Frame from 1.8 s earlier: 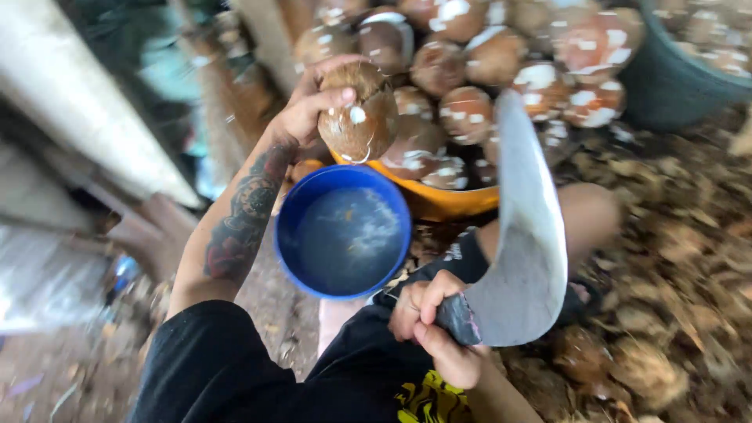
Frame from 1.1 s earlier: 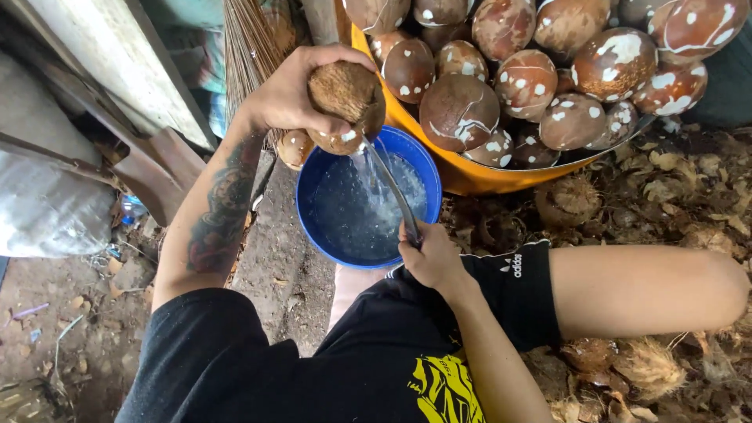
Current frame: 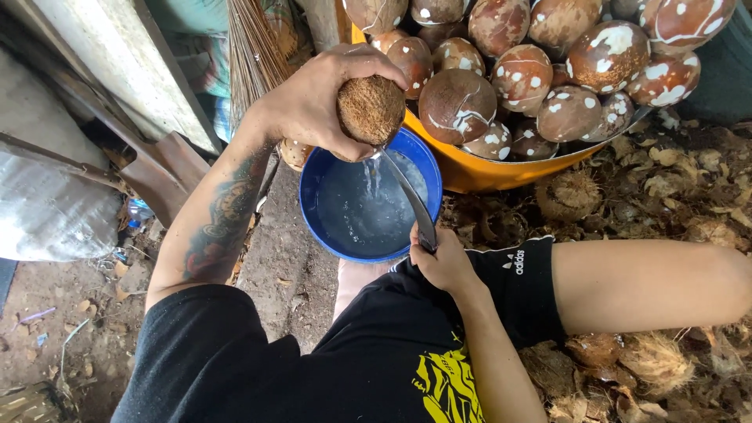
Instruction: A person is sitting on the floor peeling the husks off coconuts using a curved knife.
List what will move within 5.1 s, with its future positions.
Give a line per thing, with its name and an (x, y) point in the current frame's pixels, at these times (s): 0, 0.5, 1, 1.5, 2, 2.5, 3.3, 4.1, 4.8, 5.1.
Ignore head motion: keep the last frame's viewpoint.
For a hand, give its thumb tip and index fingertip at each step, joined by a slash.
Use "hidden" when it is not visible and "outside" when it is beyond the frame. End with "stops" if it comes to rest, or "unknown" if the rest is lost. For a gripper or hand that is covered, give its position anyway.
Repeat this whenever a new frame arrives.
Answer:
curved knife: (417, 206) (451, 199) outside outside outside outside outside (571, 403) outside outside
brown coconut with white patches: (370, 113) (405, 84) outside (705, 381) (636, 364) (636, 360) (631, 350) (619, 346) (634, 340) (610, 331)
left hand: (362, 153)/(404, 91) (408, 114)/(447, 51) outside (751, 351)/(738, 383) (683, 338)/(645, 359) (661, 331)/(652, 352) (667, 338)/(638, 339) (662, 320)/(649, 338) (669, 299)/(664, 336) (627, 325)/(621, 313)
right hand: (414, 251)/(414, 250) (435, 250)/(432, 246) outside/(705, 422) (597, 415)/outside outside (559, 418)/outside outside (542, 394)/(522, 399) outside outside

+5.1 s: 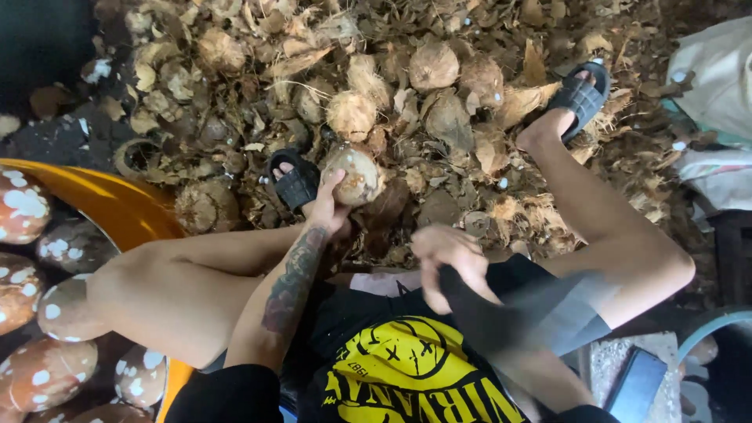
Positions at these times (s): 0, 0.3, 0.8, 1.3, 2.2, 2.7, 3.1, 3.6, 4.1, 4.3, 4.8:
curved knife: (535, 315) (430, 205) (423, 217) (402, 207) (432, 221) (495, 291) (457, 191) (419, 221) (413, 211) (454, 193) (403, 207)
left hand: (341, 170)/(338, 161) (316, 161)/(344, 148) (311, 162)/(344, 148) (342, 155)/(357, 155) (319, 145)/(340, 151) (324, 147)/(344, 156) (297, 145)/(338, 136) (328, 157)/(349, 155) (341, 151)/(359, 147) (340, 155)/(359, 154) (341, 158)/(350, 164)
right hand: (415, 258)/(423, 262) (422, 243)/(423, 258) (420, 255)/(421, 276) (408, 259)/(415, 266) (415, 256)/(412, 245) (419, 249)/(415, 259) (426, 249)/(422, 263) (411, 257)/(416, 268) (417, 251)/(418, 261) (435, 237)/(433, 261) (411, 269)/(419, 278)

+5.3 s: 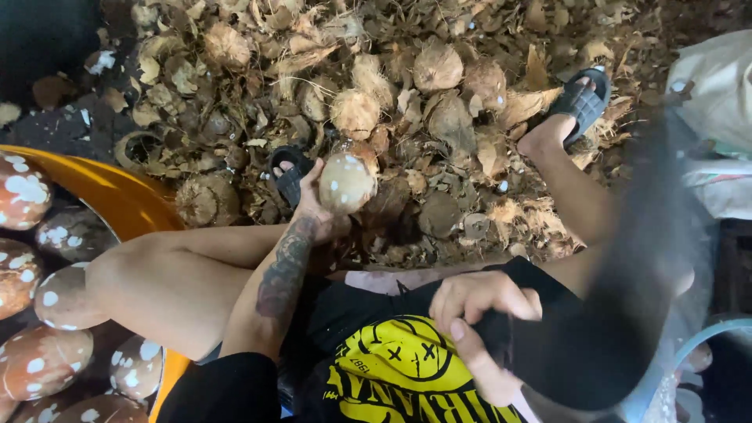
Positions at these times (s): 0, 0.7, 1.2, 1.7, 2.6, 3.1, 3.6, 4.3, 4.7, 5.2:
curved knife: (629, 294) (388, 236) (477, 239) (395, 235) (403, 232) (387, 221) (389, 223) (455, 182) (431, 163) (408, 159)
brown coconut with white patches: (348, 181) (356, 184) (361, 213) (362, 208) (354, 199) (353, 193) (348, 186) (345, 182) (337, 176) (337, 182)
left hand: (321, 154)/(346, 153) (328, 145)/(364, 140) (336, 185)/(371, 179) (333, 186)/(344, 186) (327, 179)/(347, 178) (323, 173)/(346, 174) (318, 168)/(345, 170) (311, 160)/(341, 155) (306, 158)/(329, 149) (318, 166)/(334, 153)
right hand: (446, 321)/(467, 314) (397, 303)/(395, 296) (441, 315)/(448, 304) (404, 277)/(406, 277) (404, 258)/(402, 258) (414, 254)/(419, 279) (404, 266)/(409, 255) (437, 219)/(439, 218) (427, 198)/(440, 182) (446, 164)/(457, 162)

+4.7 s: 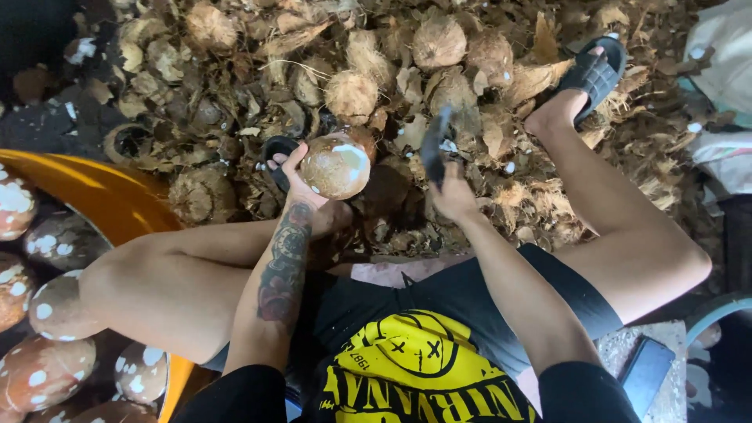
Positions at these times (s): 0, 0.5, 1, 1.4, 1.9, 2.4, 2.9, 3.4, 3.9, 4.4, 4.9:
curved knife: (432, 150) (409, 147) stops
brown coconut with white patches: (335, 166) (335, 171) (342, 179) (343, 183) (351, 190) (329, 174) outside outside outside hidden hidden
small white piece of coconut flesh: (449, 146) (449, 146) (441, 141) (357, 179) (365, 183) hidden hidden hidden hidden hidden hidden
left hand: (303, 147)/(326, 138) (315, 155)/(331, 141) (324, 167)/(341, 145) (324, 173)/(354, 146) (324, 179)/(362, 156) (309, 153)/(320, 136) outside outside outside outside (263, 131)/(249, 111)
right hand: (427, 187)/(441, 170) (447, 152)/(458, 150) (447, 151)/(453, 148) (369, 190)/(371, 180) (377, 168)/(379, 171) (310, 205)/(338, 141) outside unknown

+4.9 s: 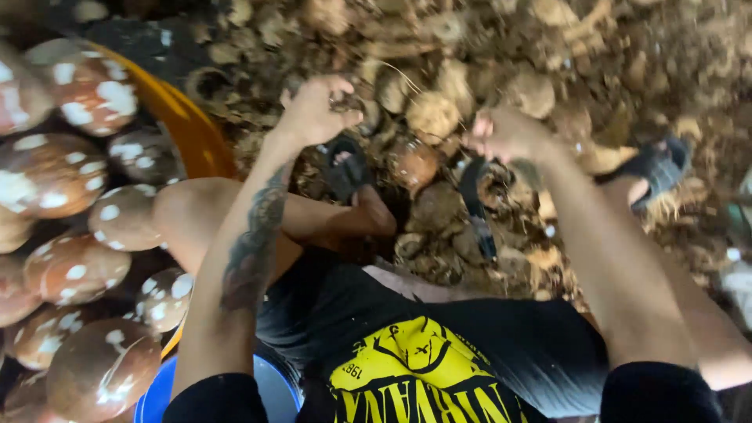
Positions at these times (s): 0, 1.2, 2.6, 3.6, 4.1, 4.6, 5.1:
curved knife: (471, 194) (540, 145) (573, 137) (584, 183) (663, 190) (531, 190) (518, 197)
fibrous brown coconut: (414, 165) (450, 142) (467, 189) (432, 147) (424, 173) (429, 173) (431, 178)
left hand: (357, 118)/(347, 97) (459, 143)/(465, 107) (493, 220)/(500, 183) (427, 105)/(447, 121) (426, 139)/(431, 150) (422, 142)/(428, 153) (429, 144)/(427, 157)
right hand: (469, 144)/(472, 144) (517, 199)/(516, 196) (502, 179)/(514, 178) (544, 199)/(559, 210) (557, 232)/(564, 240) (493, 243)/(494, 252) (492, 256)/(495, 270)

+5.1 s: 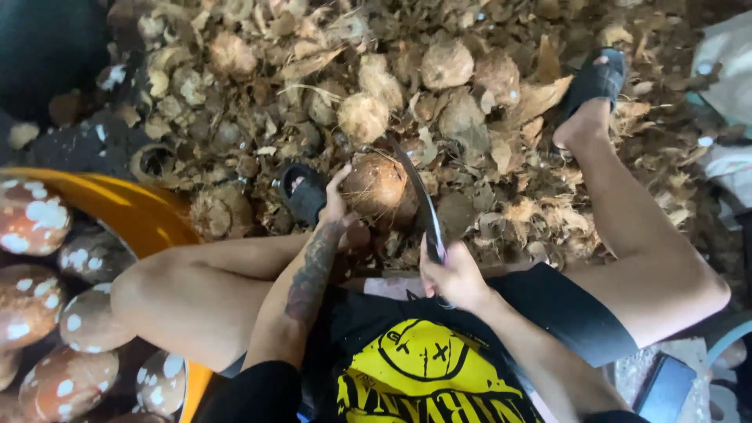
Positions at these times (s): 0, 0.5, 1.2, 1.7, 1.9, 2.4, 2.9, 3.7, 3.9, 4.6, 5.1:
curved knife: (425, 206) (410, 202) (446, 242) (467, 190) (424, 202) (561, 206) (450, 167) (452, 205) (422, 204) (457, 195) (457, 188)
fibrous brown coconut: (375, 183) (372, 180) (371, 185) (367, 166) (366, 174) (370, 179) (363, 161) (360, 168) (354, 157) (365, 164) (365, 160)
left hand: (353, 155)/(364, 164) (351, 161)/(362, 162) (352, 158)/(355, 167) (336, 144)/(353, 148) (337, 147)/(348, 151) (348, 147)/(362, 151) (333, 150)/(358, 153) (329, 153)/(351, 151) (316, 147)/(348, 136) (338, 150)/(352, 154) (328, 139)/(351, 134)
right hand: (424, 268)/(426, 283) (416, 267)/(418, 273) (415, 249)/(413, 254) (433, 250)/(435, 258) (413, 240)/(419, 235) (438, 240)/(445, 246) (440, 220)/(439, 232) (416, 244)/(419, 245) (421, 241)/(424, 252) (419, 252)/(418, 259) (435, 239)/(437, 249)

